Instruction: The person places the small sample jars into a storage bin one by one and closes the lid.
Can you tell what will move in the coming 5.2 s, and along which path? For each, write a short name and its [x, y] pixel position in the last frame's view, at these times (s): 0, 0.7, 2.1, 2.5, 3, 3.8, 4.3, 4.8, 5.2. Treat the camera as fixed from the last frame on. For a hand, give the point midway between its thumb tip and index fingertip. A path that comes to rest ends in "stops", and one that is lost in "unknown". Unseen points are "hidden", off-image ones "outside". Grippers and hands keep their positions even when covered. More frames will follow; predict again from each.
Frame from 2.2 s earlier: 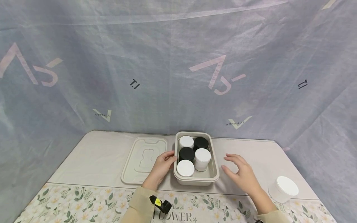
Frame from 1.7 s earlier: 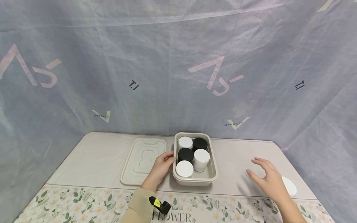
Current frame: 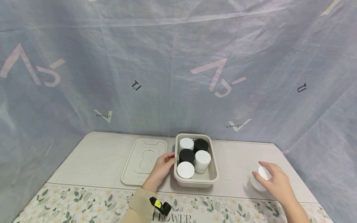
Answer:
white sample jar: [261, 179] [237, 164] [205, 168] [206, 169] [206, 170] [208, 170] stops
left hand: [177, 156] [177, 156] [179, 156] [179, 155] [180, 156] [154, 152] [132, 156] [128, 157] [125, 155]
right hand: [257, 167] [233, 155] [201, 166] [201, 167] [202, 169] [183, 147] [164, 148] [160, 157] [161, 157]

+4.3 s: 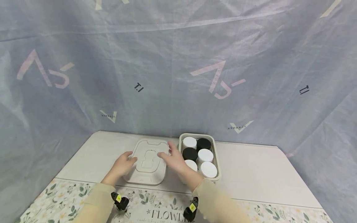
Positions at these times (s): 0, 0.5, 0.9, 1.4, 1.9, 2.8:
beige storage bin lid: [147, 161] [147, 161] [147, 161] [146, 155] [153, 152] [156, 151]
left hand: [134, 154] [130, 155] [127, 154] [131, 145] [145, 141] [141, 151]
right hand: [164, 147] [160, 157] [161, 157] [156, 156] [150, 139] [170, 136]

